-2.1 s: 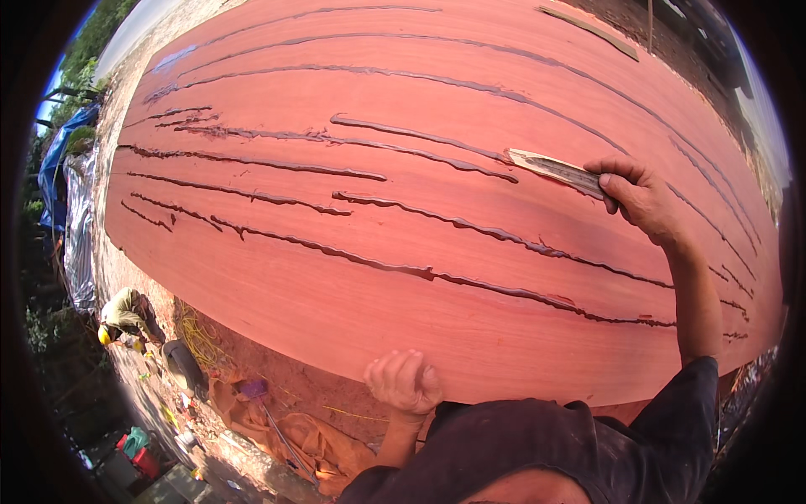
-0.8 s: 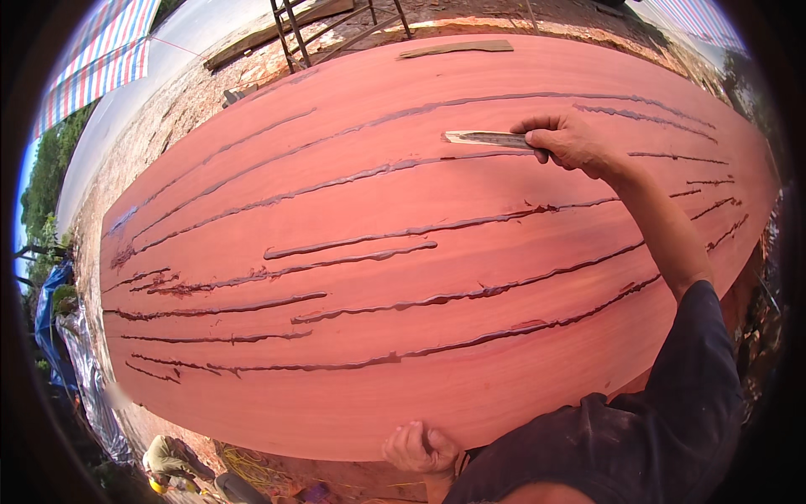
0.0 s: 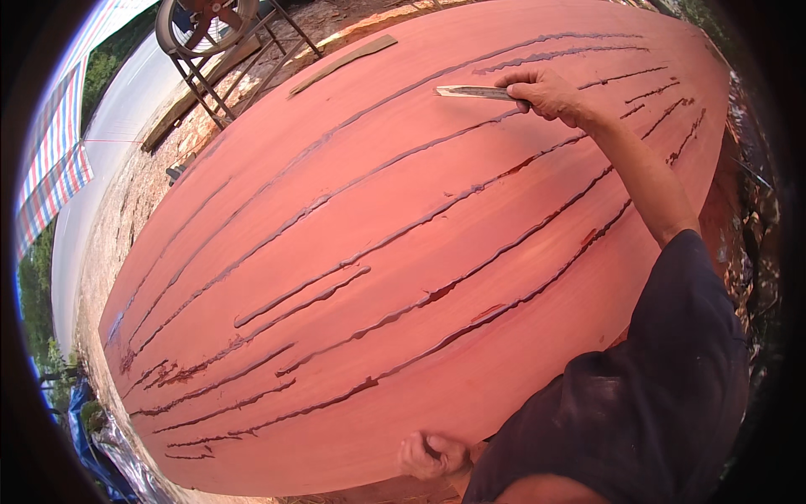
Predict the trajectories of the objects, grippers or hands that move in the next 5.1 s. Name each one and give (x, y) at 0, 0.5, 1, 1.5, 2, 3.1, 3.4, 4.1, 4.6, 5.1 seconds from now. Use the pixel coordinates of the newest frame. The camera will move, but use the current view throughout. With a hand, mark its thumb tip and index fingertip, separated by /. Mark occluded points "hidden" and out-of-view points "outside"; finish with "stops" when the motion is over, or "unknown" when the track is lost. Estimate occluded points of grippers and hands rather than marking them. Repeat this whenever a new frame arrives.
flat wooden spreading stick: (481, 92) (555, 89) (556, 81) (547, 79) (540, 81) (388, 123) (278, 171) (259, 182) (254, 188) (254, 189)
right hand: (512, 92)/(498, 89) (581, 95)/(569, 91) (577, 87)/(569, 83) (569, 88)/(559, 82) (562, 91)/(555, 83) (425, 110)/(411, 112) (297, 147)/(290, 152) (275, 162)/(269, 164) (272, 169)/(263, 170) (278, 171)/(270, 173)

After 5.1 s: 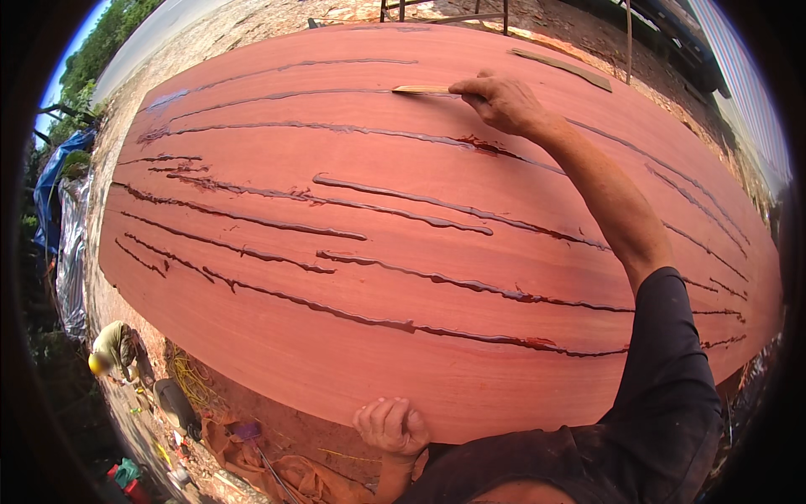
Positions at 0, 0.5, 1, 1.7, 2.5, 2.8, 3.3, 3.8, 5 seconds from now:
flat wooden spreading stick: (431, 89) (438, 94) (445, 92) (530, 119) (687, 214) (691, 205) (687, 201) (683, 198) (671, 188)
left hand: (413, 410)/(404, 402) (413, 409)/(404, 402) (413, 410)/(404, 402) (401, 412)/(391, 401) (361, 391)/(355, 390) (367, 393)/(360, 392) (373, 393)/(366, 394) (371, 394)/(366, 395) (398, 403)/(382, 398)
right hand: (465, 95)/(454, 90) (475, 105)/(463, 98) (480, 101)/(467, 95) (561, 131)/(547, 123) (696, 236)/(693, 224) (704, 220)/(699, 210) (701, 217)/(695, 207) (698, 216)/(693, 205) (689, 205)/(683, 196)

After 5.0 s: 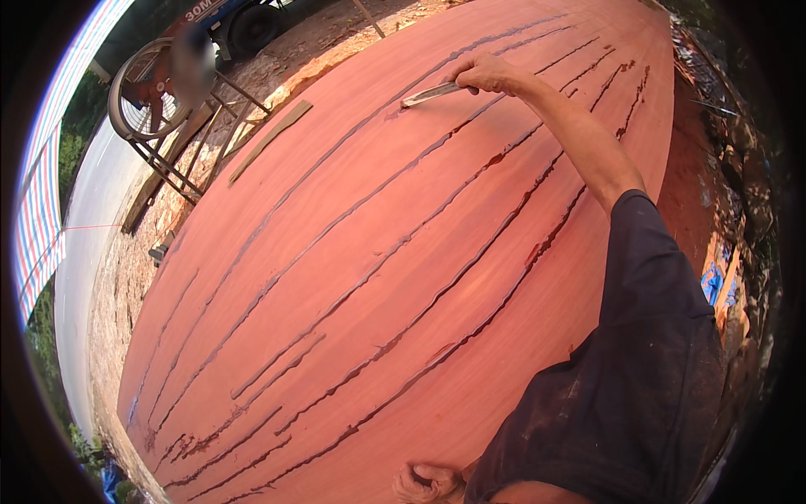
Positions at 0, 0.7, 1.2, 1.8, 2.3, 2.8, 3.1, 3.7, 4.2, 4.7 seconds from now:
flat wooden spreading stick: (433, 93) (397, 103) (272, 265) (232, 248) (229, 260) (229, 263) stops
left hand: (417, 464)/(407, 469) (417, 467)/(406, 465) (426, 459)/(418, 459) stops
right hand: (460, 83)/(450, 83) (434, 89)/(422, 89) (285, 233)/(282, 240) (239, 225)/(239, 229) (236, 239)/(236, 242) (238, 242)/(237, 243) (238, 244)/(232, 244) (254, 250)/(248, 250) (254, 244)/(245, 245) (246, 249)/(243, 247)

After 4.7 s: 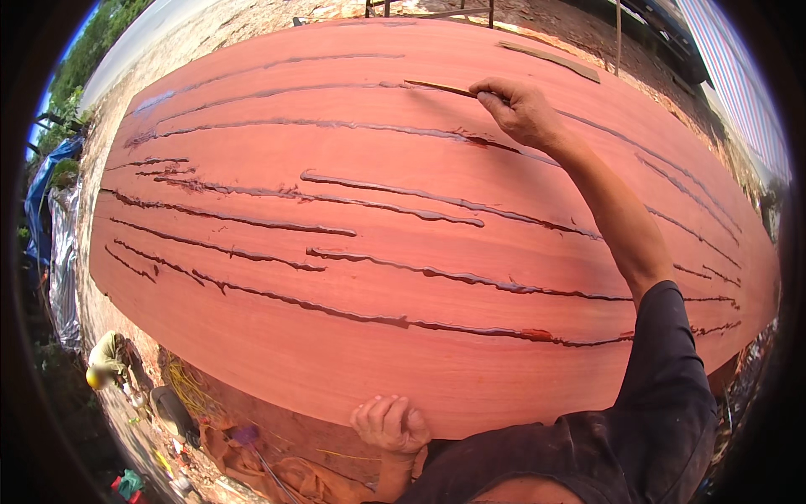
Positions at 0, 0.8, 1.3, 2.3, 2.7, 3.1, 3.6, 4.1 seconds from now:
flat wooden spreading stick: (446, 88) (418, 82) (424, 86) (433, 84) (444, 90) (446, 90) (445, 86) (487, 89)
right hand: (481, 96)/(473, 91) (447, 83)/(439, 78) (459, 96)/(451, 91) (465, 95)/(457, 91) (478, 102)/(470, 94) (480, 103)/(473, 97) (476, 100)/(469, 93) (519, 97)/(512, 93)

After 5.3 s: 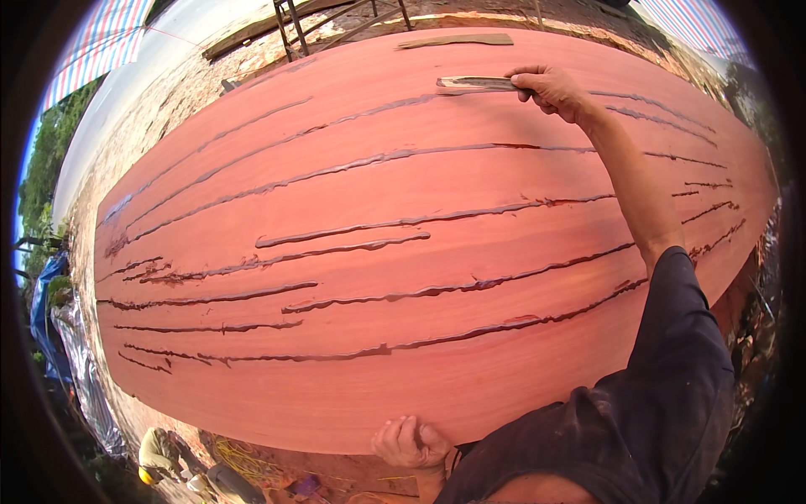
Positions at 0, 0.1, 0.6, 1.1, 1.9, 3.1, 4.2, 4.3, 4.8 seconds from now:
flat wooden spreading stick: (482, 83) (488, 83) (488, 95) (476, 95) (446, 100) (380, 110) (365, 116) (366, 115) (388, 98)
right hand: (513, 79)/(505, 77) (519, 77)/(511, 76) (520, 90)/(513, 89) (508, 91)/(500, 90) (476, 97)/(469, 95) (410, 101)/(404, 102) (402, 115)/(392, 110) (404, 113)/(395, 109) (427, 98)/(419, 92)

